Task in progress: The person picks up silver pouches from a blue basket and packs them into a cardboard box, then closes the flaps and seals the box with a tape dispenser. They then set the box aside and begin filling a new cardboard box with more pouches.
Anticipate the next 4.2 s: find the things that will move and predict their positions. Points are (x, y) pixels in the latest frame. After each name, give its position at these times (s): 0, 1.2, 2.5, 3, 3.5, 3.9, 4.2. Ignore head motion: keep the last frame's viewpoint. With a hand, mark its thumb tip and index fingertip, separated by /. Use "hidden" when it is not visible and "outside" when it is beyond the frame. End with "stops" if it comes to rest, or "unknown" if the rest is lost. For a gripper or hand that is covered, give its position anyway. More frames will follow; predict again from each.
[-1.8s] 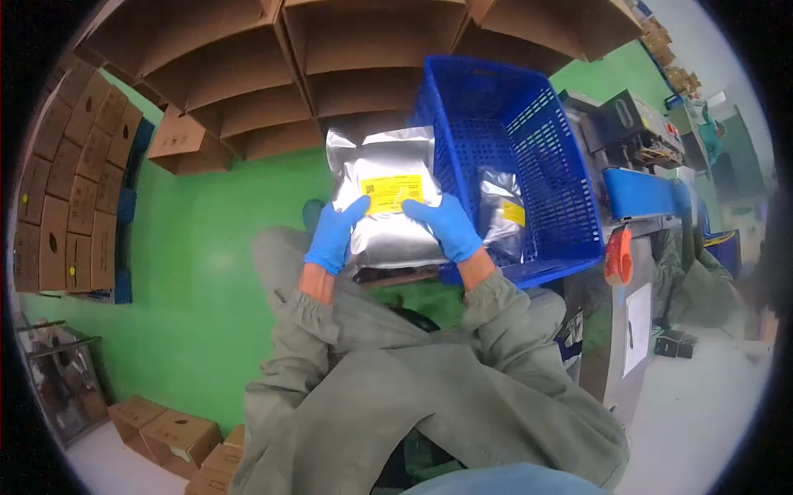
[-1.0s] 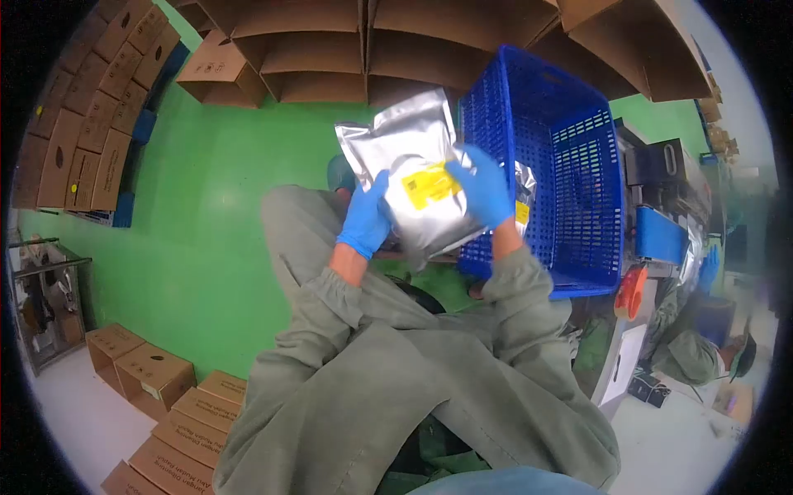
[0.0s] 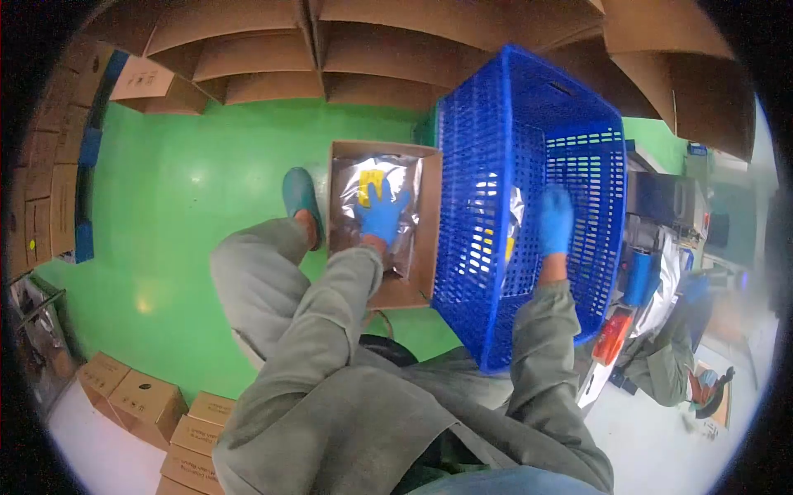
silver pouch with yellow label: (375, 204) (397, 213) (418, 231) (418, 231) hidden hidden hidden
orange tape dispenser: (612, 337) (612, 337) (612, 337) (612, 337) (612, 337) (611, 331) (526, 389)
left hand: (397, 218)/(404, 191) (389, 261)/(412, 217) (367, 262)/(379, 199) (355, 200)/(337, 174) (391, 210)/(398, 186) (390, 221)/(397, 190) (387, 222)/(396, 188)
right hand: (542, 193)/(545, 185) (390, 330)/(404, 294) (418, 252)/(447, 238) (368, 258)/(377, 238) (517, 383)/(515, 373) (596, 329)/(623, 320) (504, 368)/(526, 336)

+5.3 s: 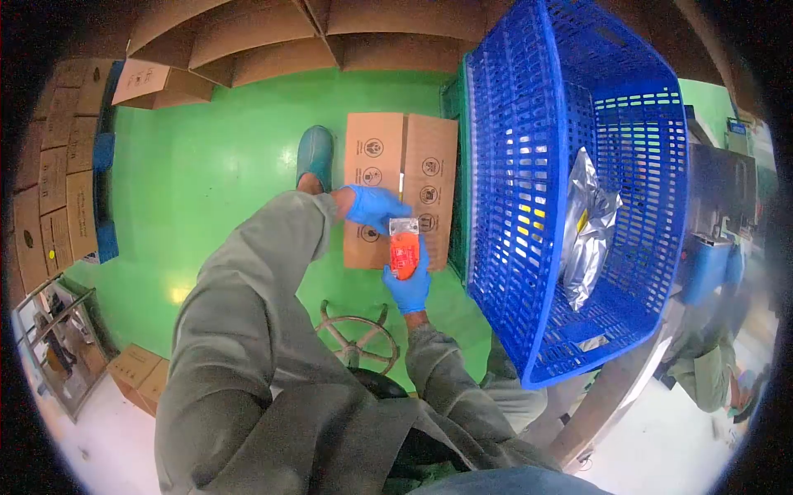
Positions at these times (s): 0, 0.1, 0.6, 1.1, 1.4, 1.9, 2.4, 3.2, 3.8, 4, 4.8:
brown cardboard box: (400, 189) (400, 189) (400, 189) (403, 186) (402, 182) (396, 192) (398, 192) (382, 175) stops
orange tape dispenser: (404, 250) (404, 251) (401, 159) (399, 153) (403, 152) (395, 244) (388, 289) (487, 426) (670, 349) (670, 341) hidden
left hand: (410, 217)/(410, 226) (412, 218)/(409, 227) (406, 70)/(401, 70) (411, 115)/(399, 107) (429, 131)/(400, 130) (408, 208)/(426, 183) (411, 206)/(428, 182) (414, 271)/(432, 234) (428, 256)/(460, 220) (419, 258)/(450, 223) (337, 174)/(335, 140)
right hand: (387, 267)/(422, 238) (387, 267)/(422, 238) (384, 176)/(420, 141) (384, 166)/(419, 136) (389, 167)/(423, 138) (387, 266)/(413, 235) (381, 276)/(386, 262) (484, 467)/(519, 403) (659, 354)/(686, 354) (655, 350)/(682, 345) unknown

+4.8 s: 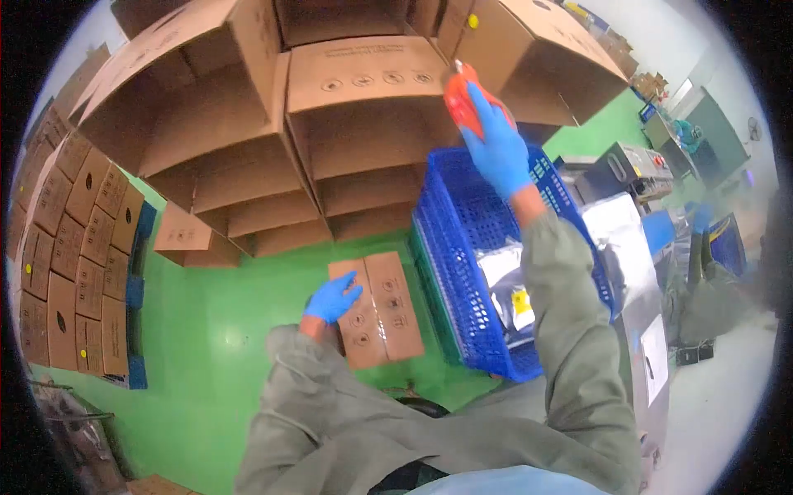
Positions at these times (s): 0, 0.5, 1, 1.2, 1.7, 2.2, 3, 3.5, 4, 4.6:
brown cardboard box: (375, 309) (375, 309) (375, 309) (377, 307) (373, 310) (369, 312) (368, 349) stops
orange tape dispenser: (471, 103) hidden hidden hidden hidden (426, 65) stops
brown cardboard box: (186, 87) (186, 87) (186, 87) (186, 87) (186, 87) (186, 87) (167, 81) (232, 251) (337, 299) (342, 289)
silver pouch with yellow label: hidden hidden hidden hidden hidden hidden (628, 250) (600, 285) (589, 282) (593, 258)
left hand: (362, 294)/(354, 279) (348, 273)/(343, 260) (368, 296)/(362, 292) (384, 327)/(381, 316) (363, 367)/(371, 337) (359, 359)/(370, 331) (125, 66)/(129, 58) (206, 381)/(191, 362) (334, 356)/(334, 346) (345, 355)/(341, 347)
right hand: (468, 130)/(473, 90) (390, 137)/(386, 113) (495, 335)/(510, 328) (488, 338)/(497, 336) (486, 336)/(490, 341) (487, 348)/(488, 343) (486, 338)/(489, 343) (583, 297)/(597, 297) (592, 285)/(598, 285) (607, 254)/(617, 250)

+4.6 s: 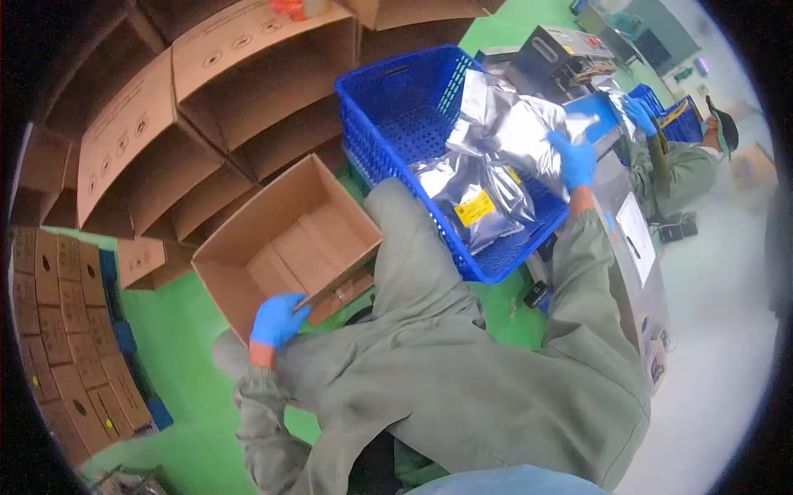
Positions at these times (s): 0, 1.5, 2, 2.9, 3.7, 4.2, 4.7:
silver pouch with yellow label: (535, 139) (266, 277) (270, 270) stops
silver pouch with yellow label: hidden (517, 164) (517, 162) (274, 192) (253, 204) (318, 229) (323, 227)
silver pouch with yellow label: hidden hidden hidden hidden (585, 111) (585, 111) (520, 153)
left hand: (309, 309)/(304, 302) (262, 292)/(238, 284) (294, 293)/(285, 308) (280, 226)/(275, 214) (233, 214)/(226, 203) (322, 254)/(310, 258) (326, 255)/(312, 251)
right hand: (552, 132)/(563, 126) (291, 262)/(289, 259) (534, 179)/(556, 157) (312, 218)/(304, 201) (279, 188)/(279, 163) (405, 160)/(411, 135) (500, 190)/(516, 187)

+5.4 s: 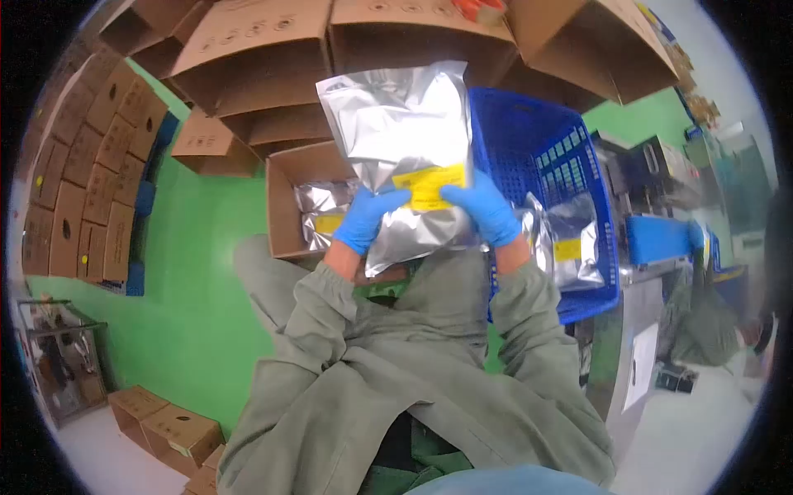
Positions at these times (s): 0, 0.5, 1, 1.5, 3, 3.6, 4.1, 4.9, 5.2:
silver pouch with yellow label: (406, 167) (330, 169) (322, 163) (328, 200) (315, 200) (315, 200) (315, 200) (315, 200) hidden
silver pouch with yellow label: hidden hidden hidden hidden (365, 156) (364, 172) (387, 208) (372, 222) (372, 222)
silver pouch with yellow label: (572, 241) (572, 241) (572, 241) (572, 241) (572, 241) (572, 241) (571, 241) (417, 151) (353, 170)
left hand: (403, 190)/(401, 175) (339, 173)/(332, 157) (303, 167)/(291, 160) (357, 221)/(366, 199) (358, 190)/(350, 168) (362, 186)/(357, 189) (377, 233)/(401, 189) (449, 195)/(454, 175) (300, 188)/(315, 161)
right hand: (441, 189)/(439, 166) (390, 161)/(388, 148) (355, 163)/(365, 155) (496, 184)/(501, 174) (392, 192)/(393, 158) (386, 182)/(409, 156) (529, 232)/(537, 228) (503, 163)/(519, 141) (417, 159)/(414, 154)

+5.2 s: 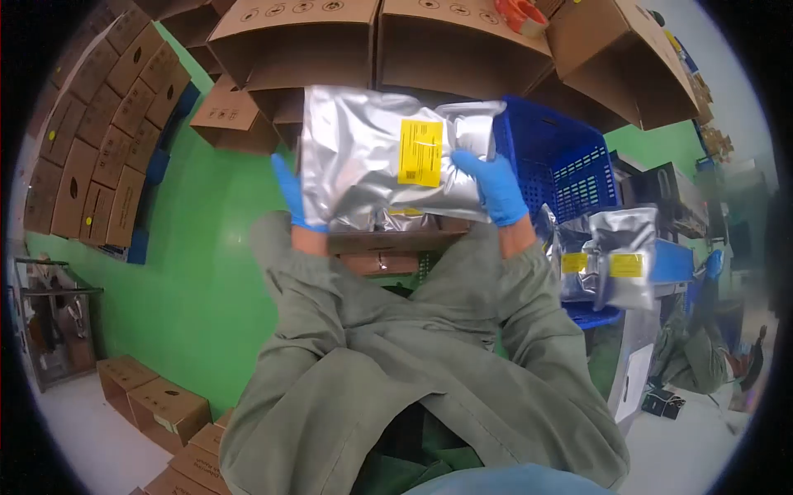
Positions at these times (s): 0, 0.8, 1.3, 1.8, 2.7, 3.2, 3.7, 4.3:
orange tape dispenser: (522, 15) (522, 15) (522, 15) (522, 15) (522, 15) (522, 15) (522, 15) (430, 154)
brown cardboard box: (384, 229) (379, 184) (377, 196) (380, 188) (385, 204) (370, 200) (379, 199) (378, 200)
silver pouch with yellow label: (394, 157) (376, 182) (380, 184) (379, 182) (379, 182) (379, 182) hidden hidden
left hand: (335, 168)/(352, 144) (422, 185)/(430, 152) (434, 194)/(437, 157) (306, 189)/(286, 186) (380, 240)/(372, 196) (364, 207)/(357, 169) (380, 176)/(376, 150) (378, 174)/(378, 150)
right hand: (456, 155)/(452, 150) (462, 161)/(473, 143) (457, 185)/(465, 182) (457, 175)/(462, 180) (404, 201)/(400, 215) (391, 185)/(401, 162) (487, 69)/(499, 49) (410, 168)/(447, 127)

